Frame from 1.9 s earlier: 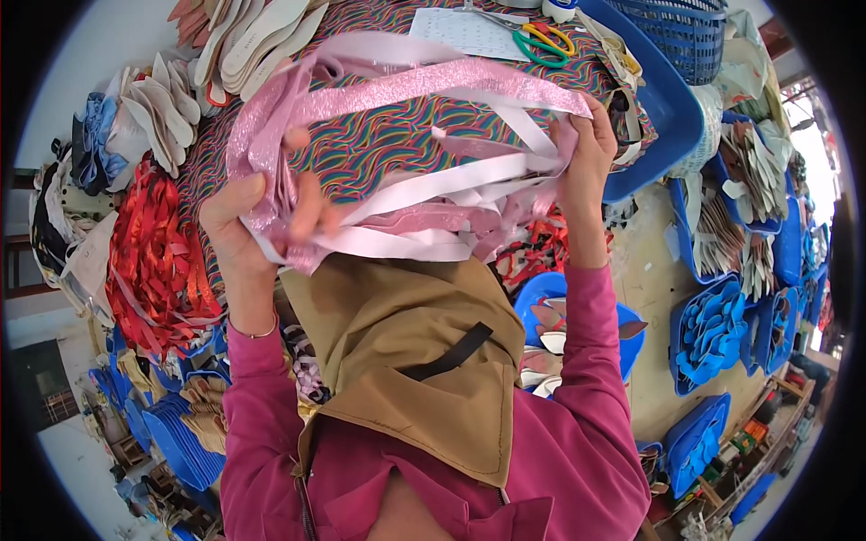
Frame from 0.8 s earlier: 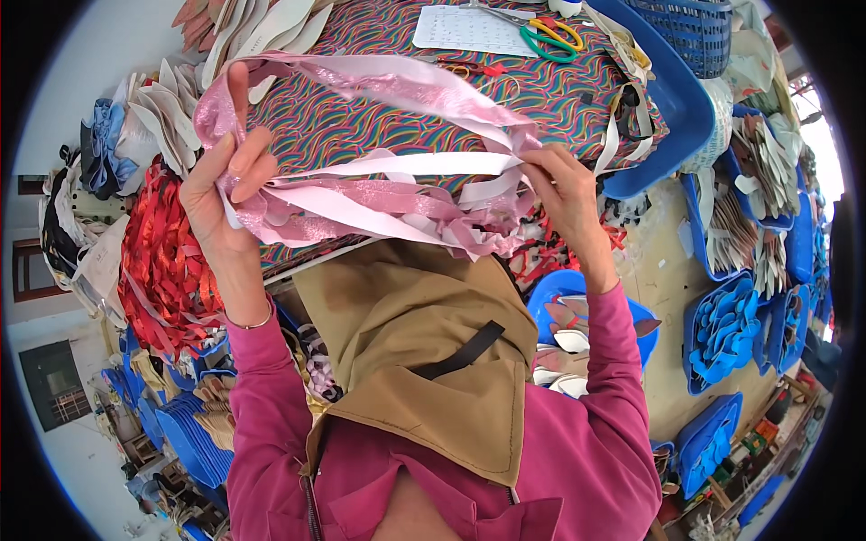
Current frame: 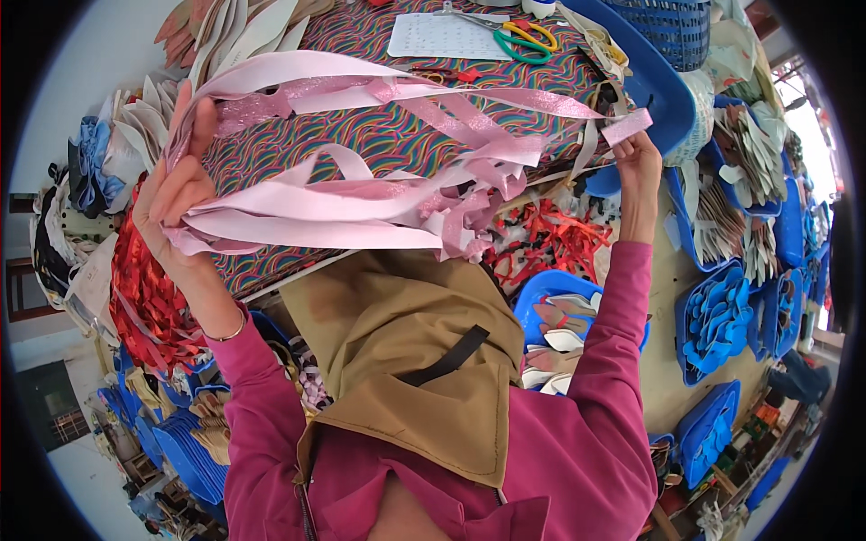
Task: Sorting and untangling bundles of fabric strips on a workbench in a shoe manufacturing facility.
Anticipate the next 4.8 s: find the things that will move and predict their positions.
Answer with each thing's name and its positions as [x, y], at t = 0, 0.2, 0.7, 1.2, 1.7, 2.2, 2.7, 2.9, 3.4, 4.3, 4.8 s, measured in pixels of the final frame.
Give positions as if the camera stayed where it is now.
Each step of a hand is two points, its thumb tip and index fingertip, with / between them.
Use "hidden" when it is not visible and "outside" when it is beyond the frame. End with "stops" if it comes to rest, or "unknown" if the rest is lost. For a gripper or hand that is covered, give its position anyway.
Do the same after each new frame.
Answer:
bundle of pink fabric strips: [392, 200] [381, 198] [368, 167] [317, 213] [326, 182] [358, 173] [398, 176] [401, 177] [336, 212] [318, 239] [343, 182]
left hand: [162, 160]/[188, 86] [173, 150]/[203, 74] [130, 162]/[159, 88] [134, 161]/[162, 95] [105, 215]/[117, 149] [177, 155]/[190, 112] [387, 178]/[363, 102] [349, 189]/[337, 117] [248, 210]/[228, 115] [281, 292]/[307, 120] [254, 293]/[280, 128]
right hand: [629, 130]/[626, 120] [606, 125]/[605, 109] [597, 128]/[591, 114] [468, 184]/[452, 172] [540, 110]/[516, 89] [456, 129]/[432, 106] [450, 150]/[440, 140] [534, 110]/[525, 95] [530, 133]/[524, 86] [390, 309]/[311, 95] [524, 51]/[463, 21]

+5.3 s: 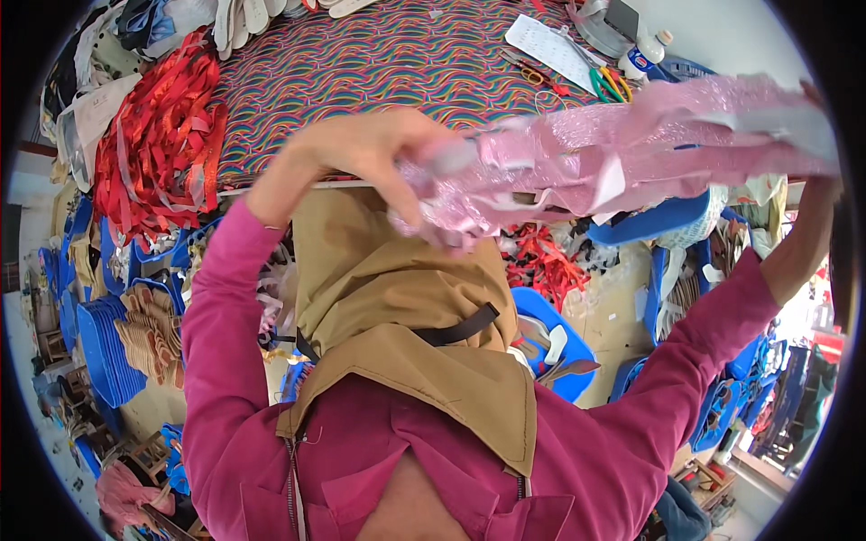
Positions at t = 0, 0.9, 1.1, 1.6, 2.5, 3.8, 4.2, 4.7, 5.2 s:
bundle of pink fabric strips: [595, 156] [238, 269] [268, 305] [301, 307] [405, 254] [380, 253] stops
single pink fabric strip: hidden hidden hidden hidden hidden [490, 162] [473, 142] [435, 149] [474, 142]
right hand: [808, 119]/[797, 90] [466, 294]/[440, 257] [485, 258]/[463, 254] [468, 204]/[468, 198] [573, 177]/[567, 158] [590, 167]/[591, 166] [576, 174]/[571, 160] [473, 174]/[460, 146] [488, 172]/[476, 158]

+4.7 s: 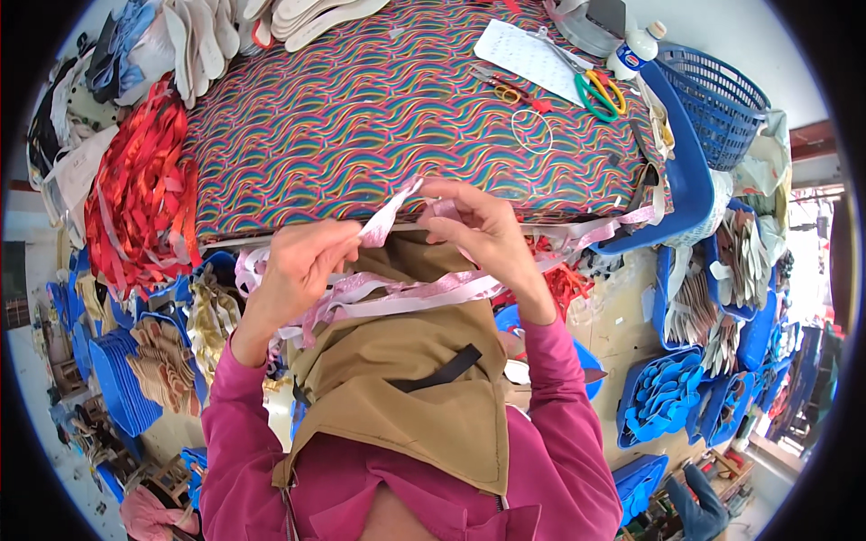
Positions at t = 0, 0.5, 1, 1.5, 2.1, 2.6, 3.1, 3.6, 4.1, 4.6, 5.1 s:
single pink fabric strip: [390, 210] [431, 198] [421, 183] [456, 187] [419, 202] [387, 210] [387, 185] [409, 205] [310, 218] [196, 297] [196, 237]
left hand: [346, 247]/[360, 237] [416, 226]/[428, 231] [391, 183]/[400, 186] [400, 194]/[409, 191] [377, 178]/[386, 185] [355, 169]/[366, 176] [416, 250]/[413, 238] [388, 262]/[397, 261] [170, 342]/[181, 333] [73, 338]/[53, 322] [31, 271]/[35, 224]
right hand: [436, 230]/[419, 200] [446, 235]/[429, 226] [468, 224]/[451, 199] [491, 188]/[479, 172] [434, 232]/[425, 209] [429, 252]/[423, 243] [433, 173]/[417, 187] [479, 129]/[463, 127] [552, 82]/[545, 73] [484, 86]/[487, 76] [397, 260]/[361, 228]

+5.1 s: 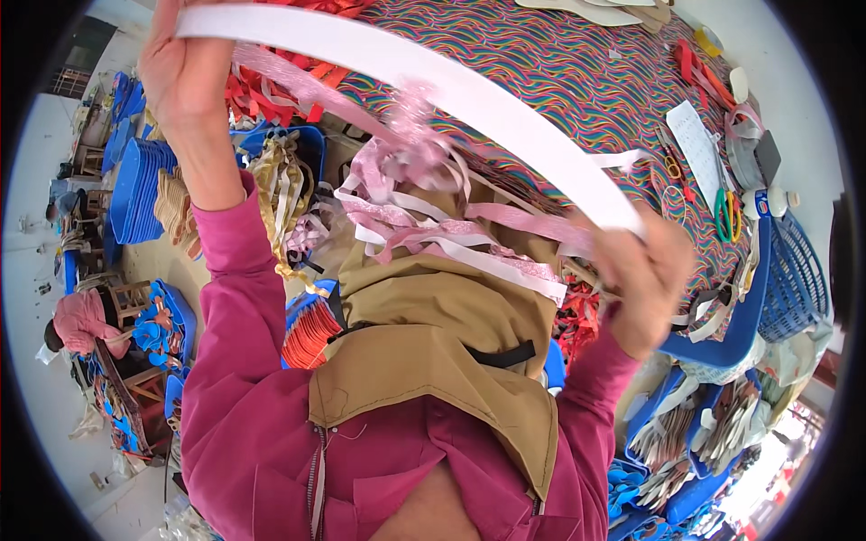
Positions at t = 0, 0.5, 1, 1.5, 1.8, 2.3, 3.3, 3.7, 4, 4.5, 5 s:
bundle of pink fabric strips: [413, 216] [413, 216] [413, 216] [413, 216] [393, 205] [362, 172] [416, 226] [416, 226] [416, 226] [416, 226] [385, 203]
single pink fabric strip: [447, 84] [465, 140] [441, 210] [457, 197] [449, 199] [425, 165] [571, 249] [452, 230] [419, 254] [432, 276] [432, 279]
left hand: outside [252, 52]/[282, 42] [417, 159]/[447, 136] [369, 157]/[384, 171] [420, 156]/[429, 157] [287, 85]/[299, 73] [368, 112]/[376, 93] [398, 198]/[409, 200] [284, 193]/[289, 192] [280, 235]/[283, 232] [384, 207]/[391, 167]
right hand: [602, 244]/[587, 199] [723, 350]/[727, 328] [565, 250]/[564, 219] [456, 196]/[436, 168] [454, 206]/[428, 175] [500, 232]/[479, 201] [587, 237]/[577, 213] [527, 279]/[516, 266] [577, 327]/[572, 317] [603, 336]/[603, 335] [476, 235]/[467, 223]

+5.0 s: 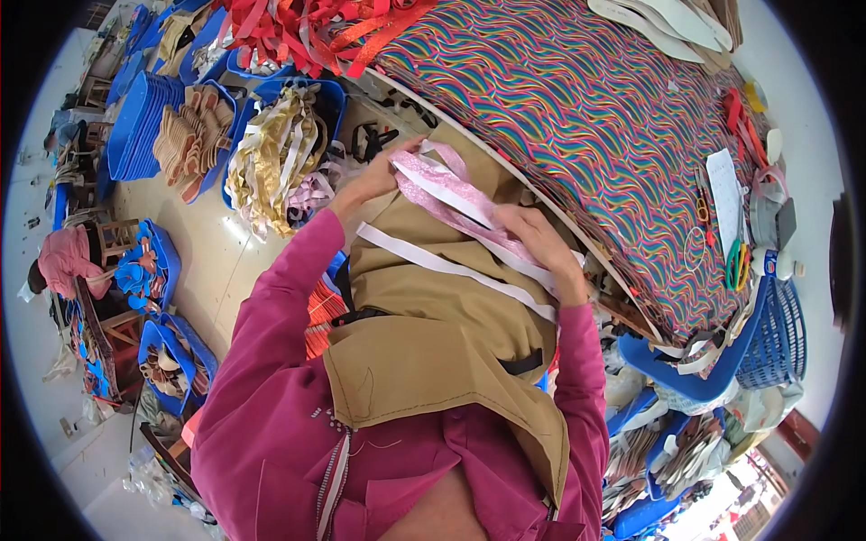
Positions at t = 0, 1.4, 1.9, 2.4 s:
bundle of pink fabric strips: [453, 196] [391, 146] [262, 108] [375, 146]
left hand: [406, 183]/[420, 143] [389, 138]/[405, 132] [348, 143]/[365, 114] [349, 137]/[370, 101]
right hand: [505, 233]/[496, 218] [477, 181]/[478, 158] [444, 229]/[439, 222] [555, 114]/[546, 107]

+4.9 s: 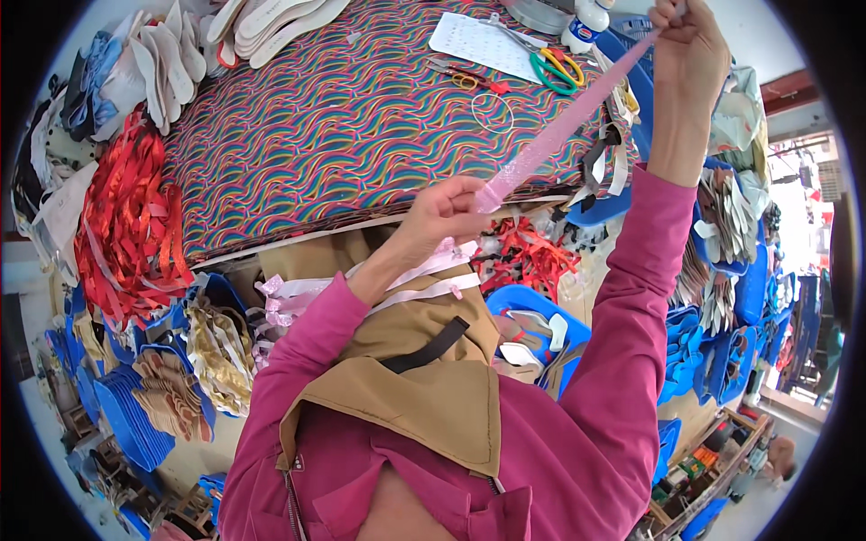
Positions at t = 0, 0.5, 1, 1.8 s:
single pink fabric strip: [562, 128] [595, 168] [577, 164] [312, 189]
left hand: [483, 226]/[493, 208] [462, 232]/[468, 233] [434, 236]/[448, 225] [243, 126]/[248, 107]
right hand: outside [745, 72]/[739, 62] [750, 75]/[744, 71] [381, 249]/[375, 252]

